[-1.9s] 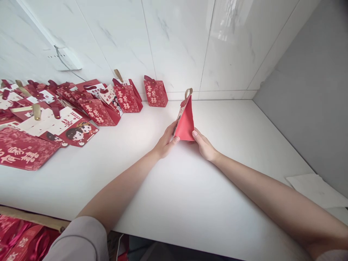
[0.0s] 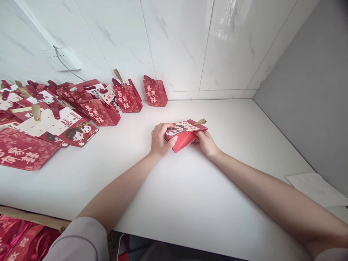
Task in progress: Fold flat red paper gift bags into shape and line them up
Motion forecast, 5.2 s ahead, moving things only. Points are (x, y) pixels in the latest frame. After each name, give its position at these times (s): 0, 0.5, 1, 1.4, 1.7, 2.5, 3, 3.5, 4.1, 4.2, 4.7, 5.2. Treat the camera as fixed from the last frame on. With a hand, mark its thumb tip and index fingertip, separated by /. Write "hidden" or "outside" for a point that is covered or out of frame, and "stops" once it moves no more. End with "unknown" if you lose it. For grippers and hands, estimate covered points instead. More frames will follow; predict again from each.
red gift bag with wedding couple picture and gold loop: (184, 135) (182, 129) (184, 126) (184, 124) (178, 126) (179, 122) (178, 121) (178, 122) (180, 125) (181, 126) (181, 127) (182, 129)
left hand: (178, 136)/(175, 129) (175, 134)/(170, 124) unknown
right hand: (194, 130)/(188, 133) (188, 133)/(188, 125) (182, 144)/(182, 124) (187, 136)/(186, 124) (191, 130)/(193, 124) (189, 133)/(193, 133) (188, 131)/(192, 132) (187, 133)/(189, 129) (186, 135)/(189, 129) (186, 134)/(189, 129) (188, 132)/(190, 130) (189, 131)/(190, 130)

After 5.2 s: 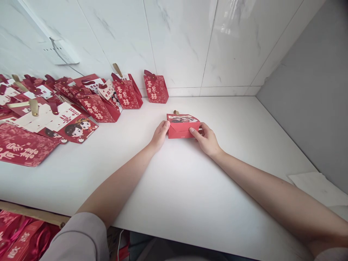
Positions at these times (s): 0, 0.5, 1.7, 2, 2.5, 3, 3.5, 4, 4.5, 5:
red gift bag with wedding couple picture and gold loop: (183, 126) (184, 126) (184, 126) (184, 126) (187, 116) (179, 120) (187, 125) (173, 132) (177, 137) (177, 137)
right hand: (191, 128)/(191, 127) (196, 124)/(193, 127) (194, 126)/(194, 126) (194, 126)/(194, 125) (192, 137)/(182, 133) (186, 145)/(184, 131) (186, 138)/(191, 116) (186, 141)/(190, 120) (179, 122)/(171, 104) (196, 122)/(196, 126)

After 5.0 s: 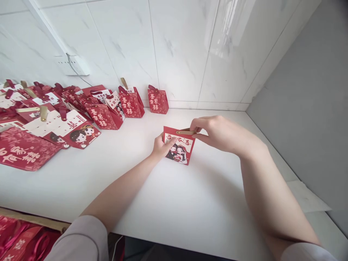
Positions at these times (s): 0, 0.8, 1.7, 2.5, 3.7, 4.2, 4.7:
red gift bag with wedding couple picture and gold loop: (179, 146) (179, 146) (186, 134) hidden outside hidden hidden
cream and red gift bag with cartoon faces and red loop: (77, 129) (77, 129) (77, 129) (77, 129) hidden (95, 136) (174, 143)
left hand: (176, 138)/(174, 135) (176, 139)/(174, 137) (177, 146)/(172, 134) unknown
right hand: (196, 133)/(195, 137) (197, 135)/(195, 133) (213, 130)/(216, 129) (210, 132)/(212, 130) (185, 158)/(180, 155) (183, 155)/(180, 154) (190, 142)/(193, 127)

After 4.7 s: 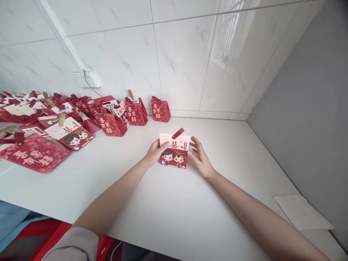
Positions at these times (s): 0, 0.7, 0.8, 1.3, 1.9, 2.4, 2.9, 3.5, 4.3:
cream and red gift bag with cartoon faces and red loop: (174, 151) (179, 147) (179, 146) (184, 156) (184, 157) (181, 157) stops
left hand: (170, 142)/(171, 140) (169, 143)/(175, 142) (170, 144)/(174, 143) (180, 155)/(178, 149) (180, 158)/(179, 150) (181, 149)/(182, 144) (181, 146)/(178, 150) (180, 147)/(174, 153) (181, 146)/(169, 153)
right hand: (188, 152)/(192, 137) (189, 148)/(186, 149) (189, 148)/(187, 149) (191, 154)/(198, 139) (190, 157)/(180, 151) (188, 156)/(185, 143) (185, 161)/(183, 148) (185, 160)/(181, 154) (189, 157)/(182, 150)

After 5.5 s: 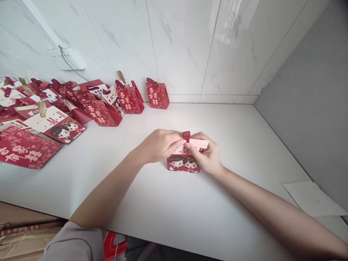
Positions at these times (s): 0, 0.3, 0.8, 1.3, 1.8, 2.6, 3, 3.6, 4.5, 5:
cream and red gift bag with cartoon faces and red loop: (185, 155) (184, 155) (182, 152) (180, 146) (178, 133) (175, 135) (175, 135) (175, 135) (182, 129) (183, 128)
left hand: (184, 140)/(177, 148) (183, 139)/(177, 148) (184, 134)/(177, 141) (180, 132)/(176, 125) (165, 129)/(174, 127) (164, 131)/(171, 129) (165, 131)/(170, 128) (164, 131)/(170, 128) (176, 147)/(176, 130) (176, 147)/(175, 134)
right hand: (186, 145)/(189, 145) (186, 144)/(188, 146) (181, 151)/(186, 143) (181, 151)/(180, 140) (188, 139)/(182, 133) (186, 144)/(181, 135) (187, 144)/(181, 135) (186, 144)/(182, 135) (188, 148)/(188, 127) (186, 147)/(188, 129)

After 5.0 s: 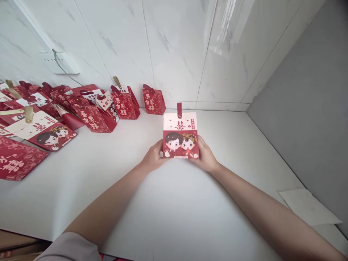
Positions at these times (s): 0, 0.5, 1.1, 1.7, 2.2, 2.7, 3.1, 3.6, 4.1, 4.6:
cream and red gift bag with cartoon faces and red loop: (181, 136) (181, 141) (178, 141) (177, 141) (177, 139) (173, 130) (174, 132) (173, 134) (174, 139) (175, 139)
left hand: (173, 156)/(172, 142) (168, 147)/(166, 154) (167, 145)/(164, 141) (168, 144)/(165, 145) (166, 142)/(164, 146) (173, 151)/(162, 128) (173, 152)/(166, 129) (170, 149)/(169, 131) (161, 136)/(160, 128) (160, 136)/(167, 136)
right hand: (184, 155)/(185, 136) (191, 142)/(187, 140) (187, 146)/(186, 146) (186, 147)/(189, 150) (189, 146)/(187, 139) (182, 162)/(172, 148) (184, 157)/(177, 142) (183, 159)/(179, 140) (183, 154)/(183, 134) (185, 152)/(185, 135)

